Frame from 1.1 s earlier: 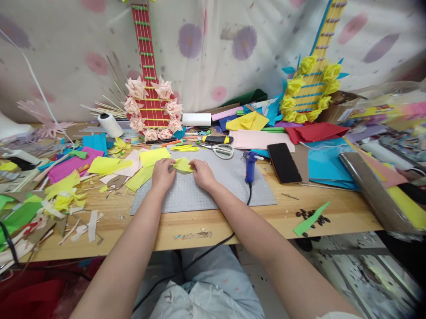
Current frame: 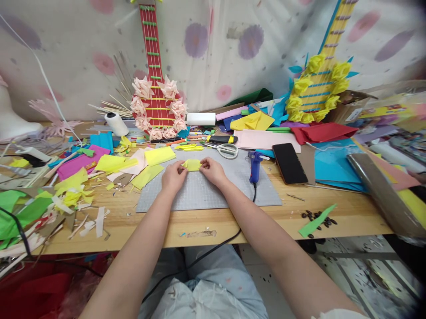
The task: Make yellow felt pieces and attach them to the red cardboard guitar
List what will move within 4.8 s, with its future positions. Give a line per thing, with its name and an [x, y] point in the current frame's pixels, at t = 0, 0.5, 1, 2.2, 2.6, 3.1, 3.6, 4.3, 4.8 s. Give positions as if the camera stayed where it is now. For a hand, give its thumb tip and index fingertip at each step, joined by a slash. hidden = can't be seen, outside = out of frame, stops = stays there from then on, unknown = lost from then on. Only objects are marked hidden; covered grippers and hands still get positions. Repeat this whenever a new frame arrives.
left hand: [186, 170]/[185, 162] [187, 168]/[179, 159] [186, 168]/[180, 158] [183, 172]/[191, 170] [188, 157]/[189, 153] [198, 166]/[203, 160] [189, 158]/[190, 156] [186, 172]/[188, 162] [186, 166]/[183, 158]
right hand: [201, 169]/[200, 164] [201, 168]/[200, 162] [201, 167]/[200, 165] [203, 169]/[198, 167] [205, 166]/[200, 164] [216, 158]/[216, 154] [212, 157]/[211, 152] [202, 168]/[196, 161] [200, 166]/[199, 160]

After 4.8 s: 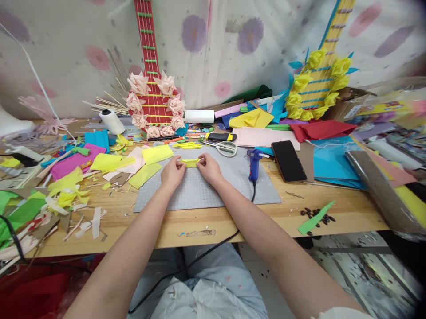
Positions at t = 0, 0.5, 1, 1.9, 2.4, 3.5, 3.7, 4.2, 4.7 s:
yellow felt piece: [191, 163] [190, 163] [189, 163] [190, 163] [190, 163] [195, 164] [193, 166] [190, 165] [189, 154]
left hand: [185, 165]/[181, 157] [183, 166]/[177, 155] [182, 166]/[176, 156] [184, 167]/[186, 165] [182, 167]/[179, 159] [186, 165]/[192, 164] [184, 165]/[187, 164] [185, 166]/[185, 166] [181, 157]/[176, 153]

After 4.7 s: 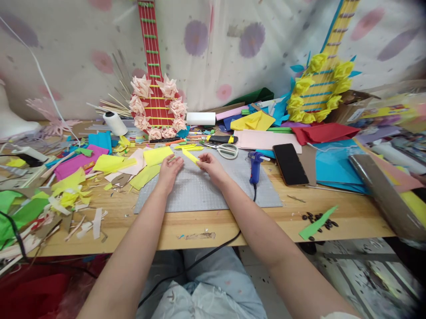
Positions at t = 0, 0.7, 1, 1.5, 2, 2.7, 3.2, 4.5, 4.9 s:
yellow felt piece: [190, 156] [184, 164] [185, 165] [186, 165] [184, 166] [181, 165] stops
left hand: [182, 159]/[178, 155] [183, 162]/[185, 161] [185, 162]/[187, 162] [178, 160]/[180, 160] [186, 164]/[183, 163] [187, 164]/[183, 162] [185, 162]/[181, 161] [175, 161]/[165, 157] [171, 160]/[166, 155]
right hand: [196, 163]/[199, 159] [192, 166]/[196, 165] [189, 170]/[195, 167] [191, 170]/[195, 167] [190, 172]/[194, 167] [189, 166]/[191, 168] [190, 165]/[194, 168] [188, 169]/[194, 171] [189, 169]/[194, 172]

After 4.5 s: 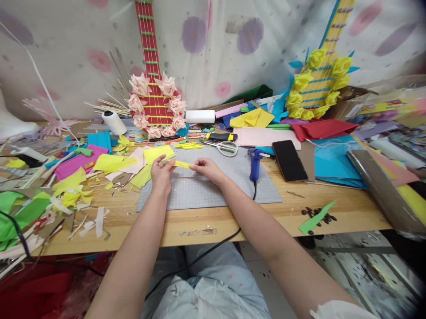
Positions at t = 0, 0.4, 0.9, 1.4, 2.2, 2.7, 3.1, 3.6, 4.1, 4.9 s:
yellow felt piece: [180, 164] [180, 165] [183, 165] [183, 165] [181, 162] [184, 164] [185, 164] [194, 151] stops
yellow felt piece: [142, 176] [142, 176] [142, 176] [142, 176] [142, 176] [142, 176] [142, 176] [142, 176] [149, 173] [165, 151]
left hand: [175, 159]/[165, 155] [171, 159]/[166, 153] [183, 162]/[172, 154] [181, 162]/[170, 157] [176, 161]/[167, 156] [181, 163]/[173, 157] [179, 162]/[171, 158] [185, 148]/[175, 144] [149, 158]/[148, 153] [159, 153]/[161, 147]
right hand: [189, 167]/[195, 169] [189, 167]/[194, 169] [192, 166]/[194, 168] [194, 164]/[194, 167] [197, 162]/[199, 157] [191, 166]/[196, 163] [195, 164]/[198, 161] [211, 152]/[215, 147] [208, 161]/[207, 157] [207, 162]/[206, 156]

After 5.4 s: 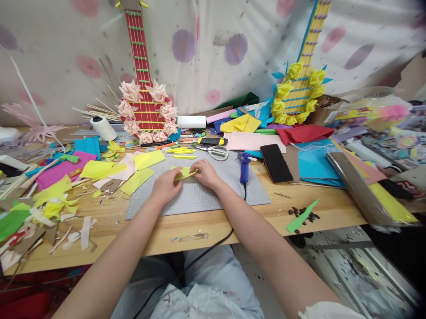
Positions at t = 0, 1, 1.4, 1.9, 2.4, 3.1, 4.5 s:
left hand: [180, 181]/[183, 169] [173, 170]/[166, 161] [171, 169]/[165, 160] [172, 169]/[164, 160] [172, 170]/[169, 165] [182, 170]/[177, 169] [179, 175]/[176, 166]
right hand: [195, 173]/[190, 174] [195, 167]/[194, 163] [193, 165]/[195, 160] [194, 168]/[195, 161] [195, 168]/[197, 162] [186, 169]/[193, 165] [196, 169]/[193, 160]

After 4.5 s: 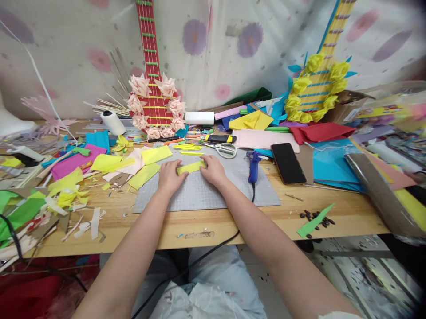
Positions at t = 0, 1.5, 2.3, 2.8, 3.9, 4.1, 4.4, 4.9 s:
left hand: [186, 172]/[182, 162] [180, 166]/[176, 160] [180, 172]/[180, 171] [183, 170]/[181, 172] [179, 171]/[185, 170] [179, 171]/[185, 169] [182, 170]/[185, 170] [183, 170]/[183, 163]
right hand: [203, 166]/[200, 157] [188, 172]/[186, 175] [190, 170]/[191, 172] [191, 169]/[192, 171] [196, 171]/[191, 168] [191, 170]/[191, 168] [189, 171]/[191, 167] [200, 169]/[195, 165]

